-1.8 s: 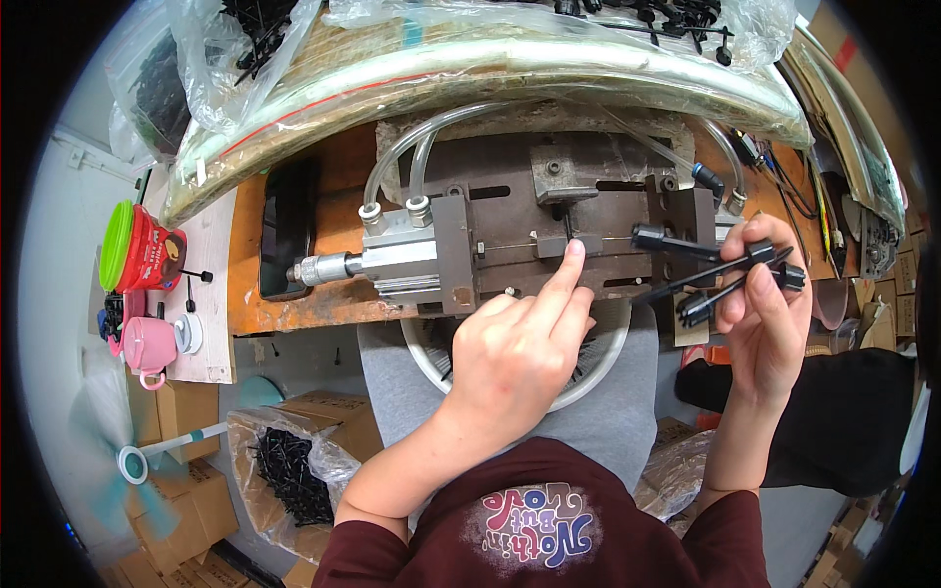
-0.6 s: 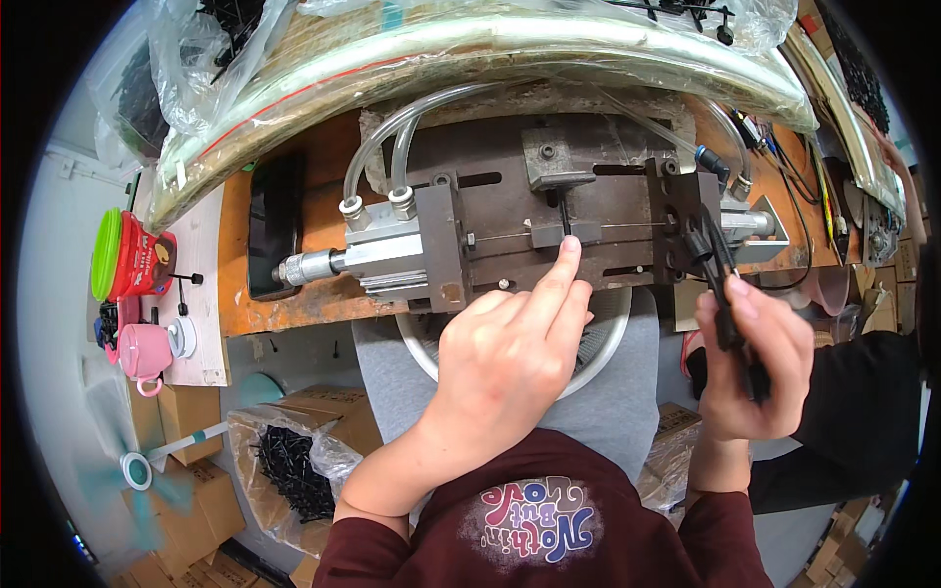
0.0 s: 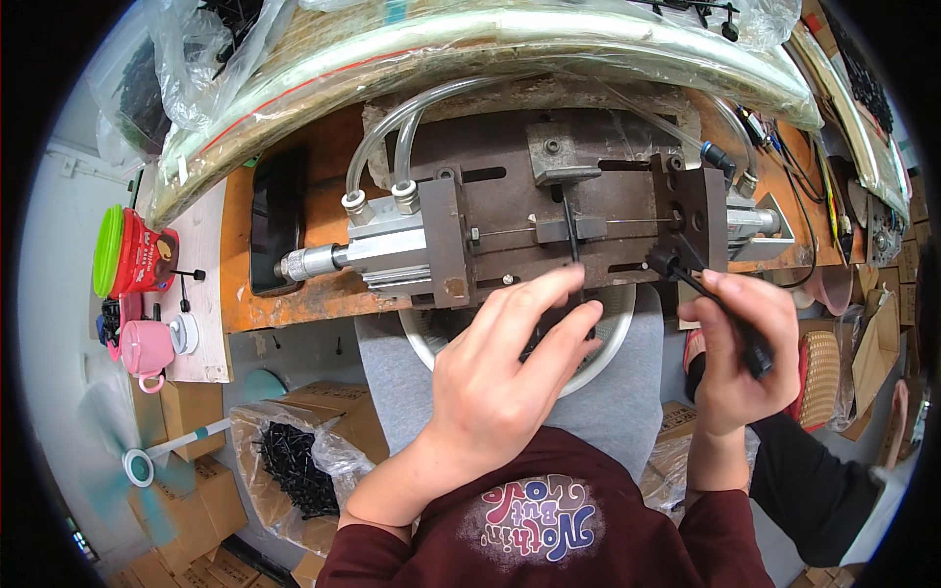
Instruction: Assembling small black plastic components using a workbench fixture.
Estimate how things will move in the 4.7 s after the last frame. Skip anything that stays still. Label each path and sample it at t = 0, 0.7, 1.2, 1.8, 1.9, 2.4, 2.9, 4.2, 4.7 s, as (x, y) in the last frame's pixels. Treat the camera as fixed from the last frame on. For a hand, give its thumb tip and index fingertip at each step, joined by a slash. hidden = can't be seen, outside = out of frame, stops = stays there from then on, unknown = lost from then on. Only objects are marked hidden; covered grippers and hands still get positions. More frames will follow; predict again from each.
bunch of black plastic stems: (712, 301) (696, 314) (719, 272) (684, 274) (663, 269) (572, 219) (577, 232) hidden hidden
black plastic stem: hidden (662, 305) (573, 238) (573, 228) (573, 228) hidden hidden hidden hidden
left hand: (577, 341)/(591, 301) (605, 406)/(634, 372) (581, 325)/(586, 291) (574, 318)/(580, 285) (574, 318)/(580, 285) (585, 411)/(571, 353) outside (707, 114)/(744, 108) (739, 260)/(768, 267)
right hand: (682, 305)/(712, 284) (638, 314)/(654, 315) (810, 298)/(717, 231) (654, 371)/(690, 315) (641, 349)/(664, 306) (591, 318)/(588, 291) (627, 251)/(647, 199) (524, 346)/(522, 332) (516, 333)/(515, 323)

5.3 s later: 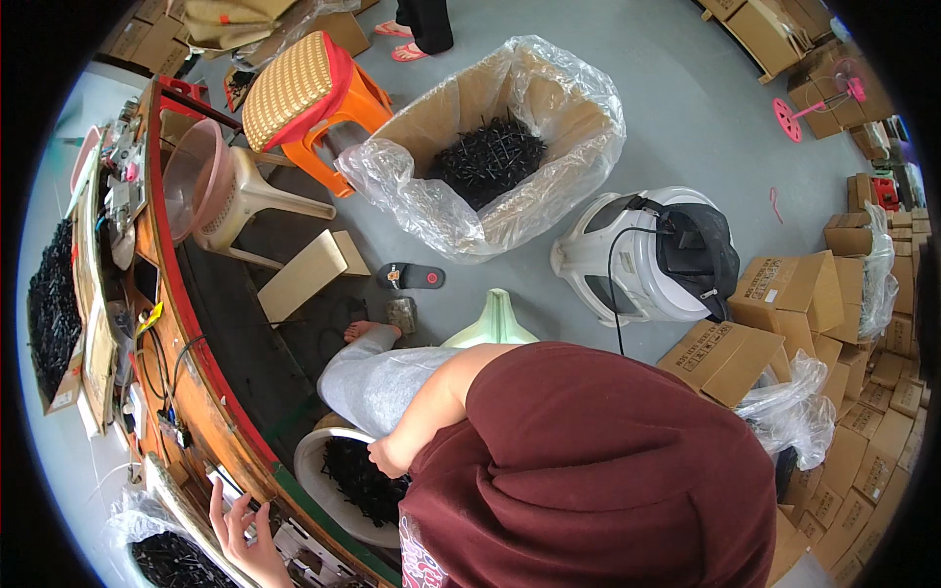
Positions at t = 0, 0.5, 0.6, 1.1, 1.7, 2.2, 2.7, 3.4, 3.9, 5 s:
black plastic stem: hidden (234, 457) (238, 455) (270, 476) (302, 557) (306, 550) (298, 545) hidden hidden hidden
black plastic stem: hidden hidden hidden hidden hidden hidden (233, 573) (307, 544) (300, 544) hidden
black plastic stem: hidden hidden hidden hidden hidden hidden hidden hidden outside (298, 546)
left hand: (255, 508)/(245, 497) (257, 482)/(248, 469) (259, 480)/(250, 466) (298, 496)/(279, 486) (333, 550)/(312, 558) (335, 538)/(321, 548) (327, 532)/(315, 542) outside outside (325, 531)/(317, 542)
right hand: (400, 474)/(397, 469) (398, 478)/(396, 472) (399, 479)/(396, 473) (422, 466)/(422, 461) (436, 444)/(433, 445) (232, 573)/(229, 575) (237, 574)/(233, 576) (324, 529)/(315, 540) (328, 530)/(316, 540) (227, 571)/(216, 575)

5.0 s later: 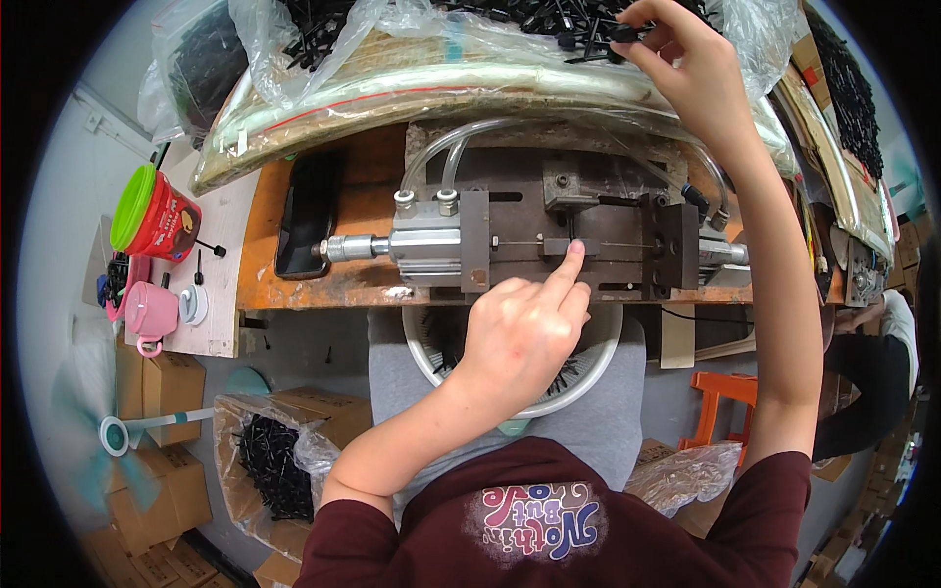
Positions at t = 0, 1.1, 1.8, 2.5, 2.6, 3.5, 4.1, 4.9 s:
black plastic stem: (623, 35) (547, 238) (568, 232) hidden hidden hidden hidden hidden
black plastic stem: hidden (560, 10) (575, 45) (572, 241) (572, 242) hidden hidden hidden
black plastic stem: hidden hidden hidden (603, 51) (635, 81) (571, 240) hidden hidden
black plastic stem: hidden hidden hidden hidden hidden (554, 24) (573, 252) (556, 246)
left hand: (576, 321)/(575, 297) (558, 22)/outside (561, 75)/(575, 27) (571, 321)/(574, 297) (570, 321)/(573, 297) (563, 39)/(561, 21) (568, 331)/(573, 305) (552, 310)/(552, 289)
right hand: (627, 59)/(637, 32) (546, 305)/(558, 300) (566, 316)/(577, 276) (613, 72)/(607, 53) (627, 126)/(629, 96) (579, 316)/(581, 304) (621, 58)/(621, 51) (616, 458)/(628, 460)

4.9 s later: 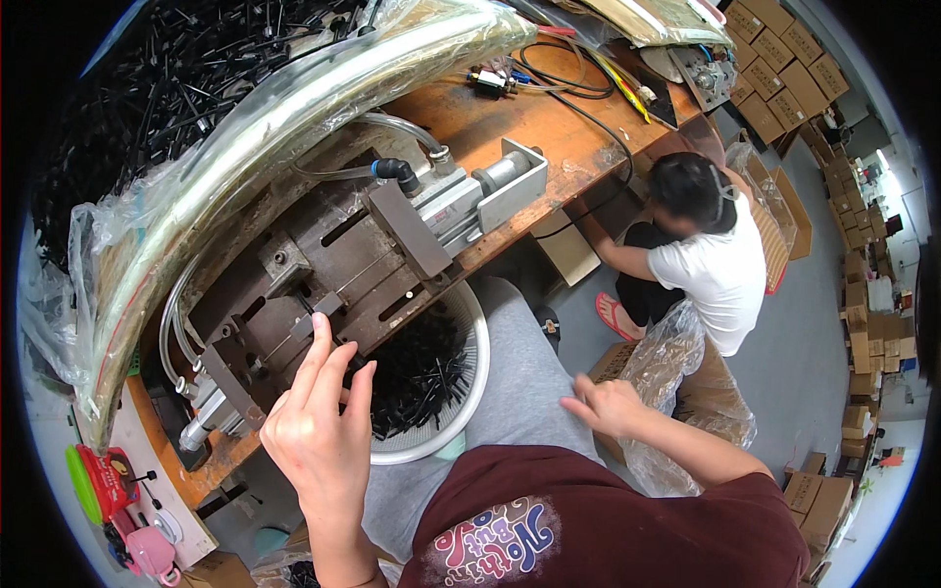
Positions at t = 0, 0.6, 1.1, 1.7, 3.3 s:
right hand: (571, 406)/(586, 397) (651, 527)/(656, 514) (649, 463)/(652, 451) (630, 433)/(631, 417) (543, 488)/(543, 466)

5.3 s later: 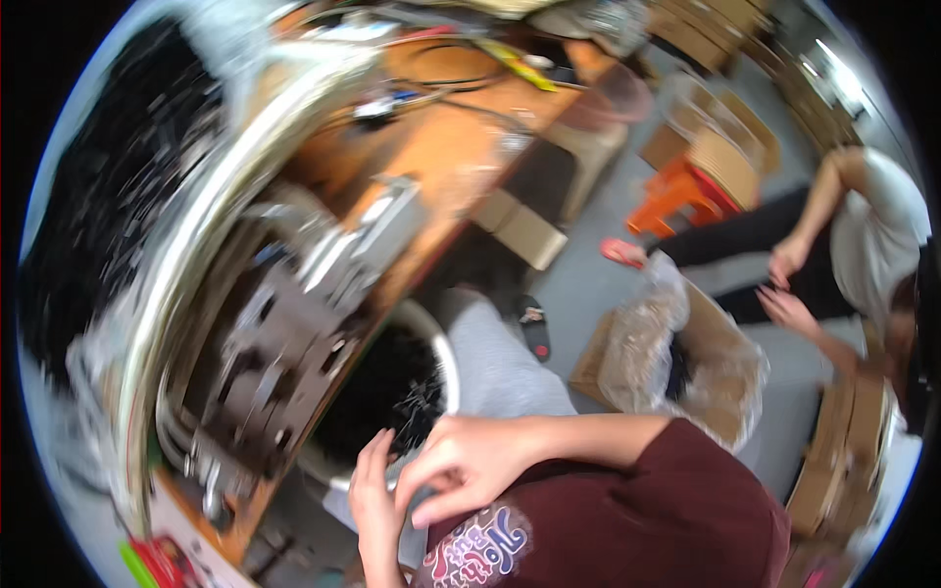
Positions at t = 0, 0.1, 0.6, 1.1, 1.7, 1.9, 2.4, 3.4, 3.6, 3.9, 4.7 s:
black plastic stem: hidden hidden (151, 232) (128, 280) (285, 364) (283, 362) hidden hidden hidden hidden hidden
black plastic stem: hidden hidden hidden hidden (158, 236) (161, 272) hidden hidden hidden hidden hidden
black plastic stem: hidden hidden hidden hidden hidden hidden hidden (238, 373) (282, 370) (282, 360) hidden
black plastic stem: hidden hidden hidden hidden hidden hidden hidden hidden hidden (187, 169) (277, 360)
left hand: (412, 468)/(389, 434) (409, 471)/(388, 445) (151, 251)/(140, 225) (130, 298)/(119, 284) (341, 415)/(318, 400) (337, 412)/(315, 397) (190, 313)/(170, 310) (305, 430)/(275, 410) (337, 414)/(314, 400) (339, 411)/(316, 397) (167, 223)/(150, 224)
right hand: (422, 516)/(401, 504) (406, 463)/(385, 452) (186, 186)/(171, 180) (182, 207)/(208, 171) (167, 259)/(152, 233) (188, 300)/(162, 273) (348, 381)/(319, 368) (156, 210)/(160, 183) (197, 166)/(204, 144) (178, 205)/(193, 164) (337, 406)/(322, 396)

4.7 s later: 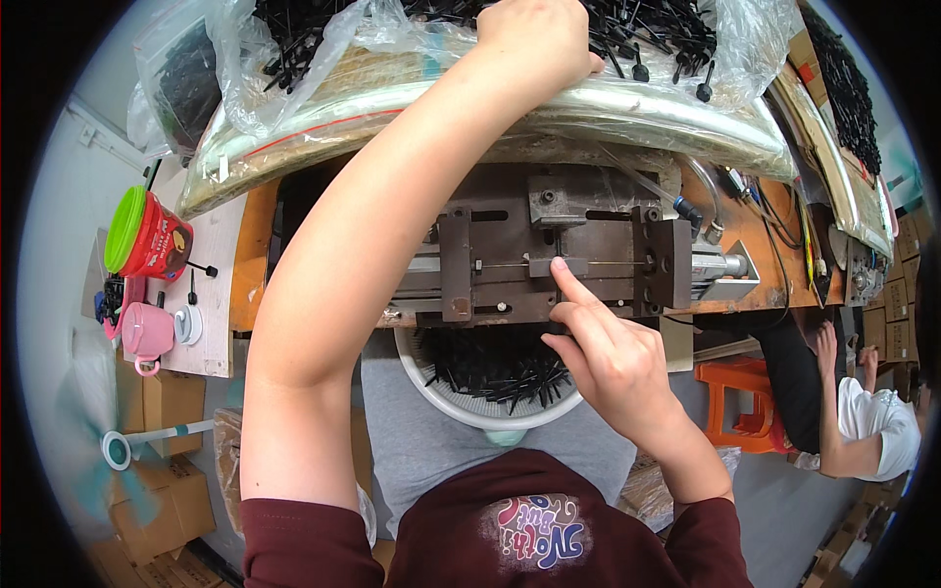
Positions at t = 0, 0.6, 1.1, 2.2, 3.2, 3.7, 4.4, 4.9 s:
black plastic stem: hidden hidden (652, 80) (565, 277) hidden hidden hidden hidden
black plastic stem: hidden hidden hidden (541, 111) (560, 266) hidden hidden hidden
black plastic stem: hidden hidden hidden hidden (639, 174) (563, 262) hidden hidden
black plastic stem: hidden hidden hidden hidden hidden hidden (608, 46) (621, 112)
left hand: (580, 56)/(559, 34) (551, 350)/(559, 316) (560, 343)/(564, 315) (548, 198)/(560, 147) (578, 346)/(577, 309) (518, 54)/(515, 34) (552, 361)/(558, 330) (557, 344)/(561, 318)
right hand: (560, 340)/(570, 324) (659, 74)/(674, 59) (647, 103)/(655, 86) (580, 282)/(598, 238) (634, 236)/(640, 180) (565, 346)/(565, 322) (628, 55)/(638, 40) (628, 165)/(630, 133)

